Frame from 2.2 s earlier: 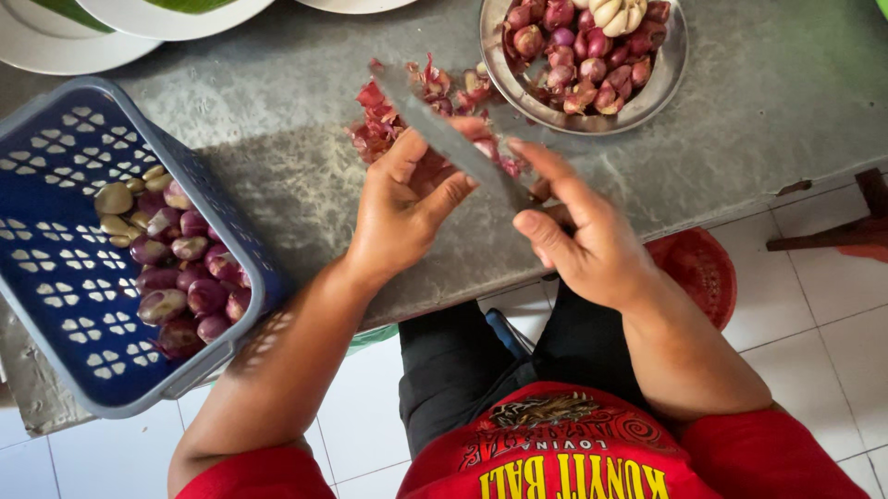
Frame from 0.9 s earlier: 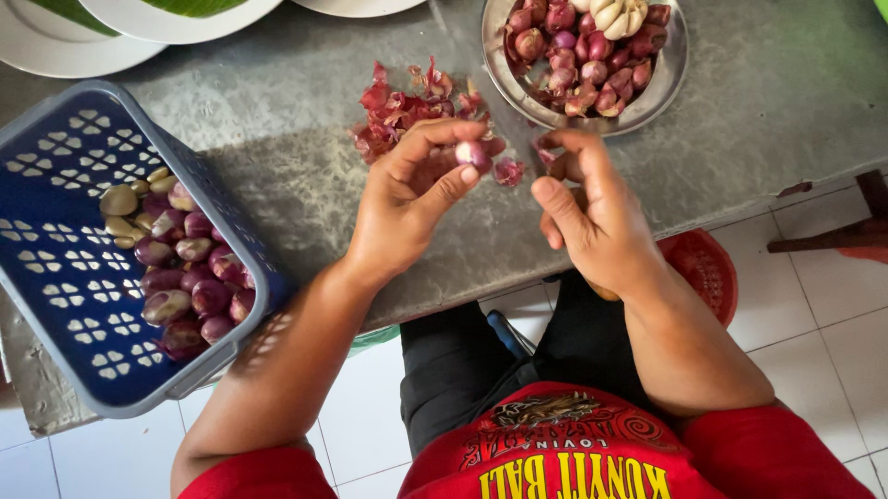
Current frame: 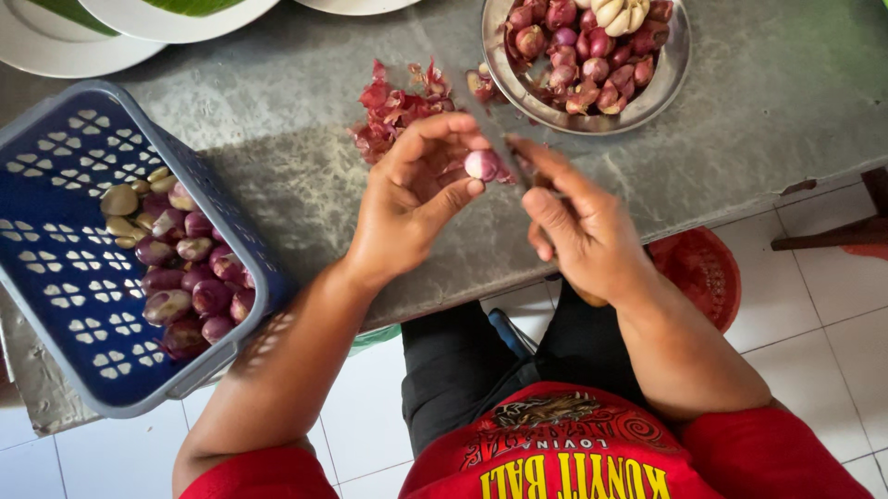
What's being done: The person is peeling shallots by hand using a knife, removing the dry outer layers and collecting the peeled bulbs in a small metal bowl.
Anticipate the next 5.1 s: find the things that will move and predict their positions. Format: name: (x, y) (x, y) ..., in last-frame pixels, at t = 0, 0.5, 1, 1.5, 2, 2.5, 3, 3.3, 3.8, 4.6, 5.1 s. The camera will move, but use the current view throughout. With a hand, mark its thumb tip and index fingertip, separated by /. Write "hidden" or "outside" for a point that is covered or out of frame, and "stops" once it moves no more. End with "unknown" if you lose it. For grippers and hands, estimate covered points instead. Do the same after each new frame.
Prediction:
knife with wooden handle: (509, 162) (513, 163) (587, 121) (722, 103) (598, 154) (520, 181) (514, 166) (517, 158) (564, 144) (572, 133) (525, 163)
small purple shallot: (481, 165) (410, 146) hidden hidden hidden hidden hidden hidden hidden hidden hidden
reddish-pink shallot: hidden hidden hidden hidden (527, 118) (522, 151) (530, 144) (537, 146) (532, 148) (518, 145) (524, 138)
left hand: (477, 187)/(468, 129) (411, 171)/(396, 127) (98, 285)/(70, 241) (519, 29)/(525, 3) (530, 141)/(541, 98) (511, 179)/(529, 126) (516, 171)/(524, 130) (525, 175)/(530, 134) (518, 161)/(540, 119) (500, 143)/(525, 112) (513, 164)/(521, 120)
right hand: (530, 198)/(516, 146) (526, 172)/(516, 155) (604, 148)/(589, 126) (746, 124)/(696, 103) (623, 170)/(605, 129) (542, 218)/(550, 143) (542, 209)/(550, 145) (547, 200)/(549, 154) (592, 172)/(566, 172) (588, 158)/(577, 135) (545, 203)/(554, 131)

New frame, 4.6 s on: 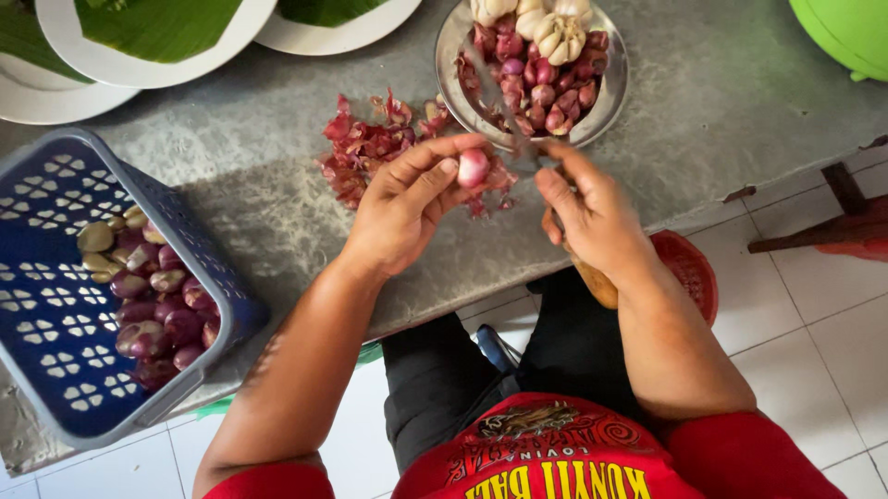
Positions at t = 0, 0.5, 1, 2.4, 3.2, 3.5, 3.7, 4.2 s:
knife with wooden handle: (524, 152) (478, 184) (473, 184) (474, 181) (480, 188) (511, 151) (501, 173) (478, 187)
left hand: (454, 167)/(476, 137) (470, 185)/(474, 144) (469, 183)/(472, 151) (473, 187)/(478, 153) (479, 205)/(479, 143) (475, 194)/(478, 141) (471, 184)/(476, 139) (477, 189)/(480, 156)
right hand: (541, 175)/(530, 154) (501, 220)/(503, 153) (502, 222)/(499, 158) (497, 220)/(496, 154) (504, 219)/(494, 160) (526, 195)/(521, 145) (519, 211)/(522, 152) (496, 226)/(503, 157)

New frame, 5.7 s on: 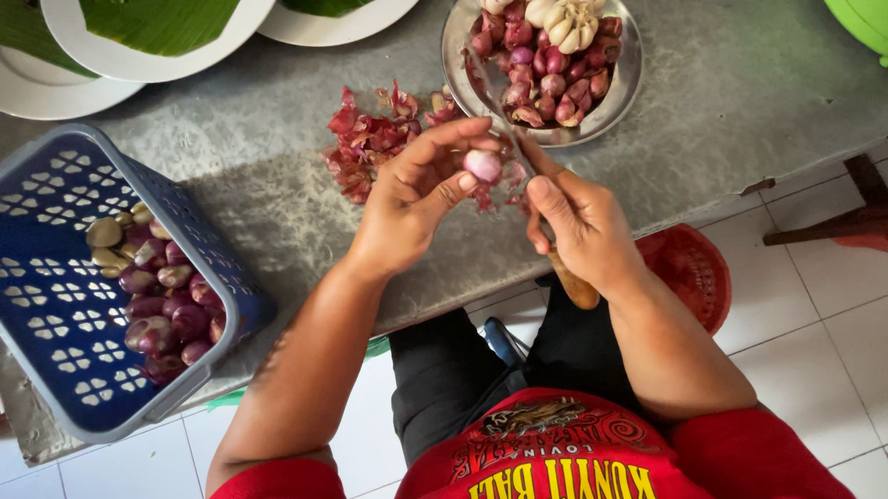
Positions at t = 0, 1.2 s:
knife with wooden handle: (523, 161) (533, 144)
left hand: (473, 179)/(480, 127) (461, 177)/(458, 120)

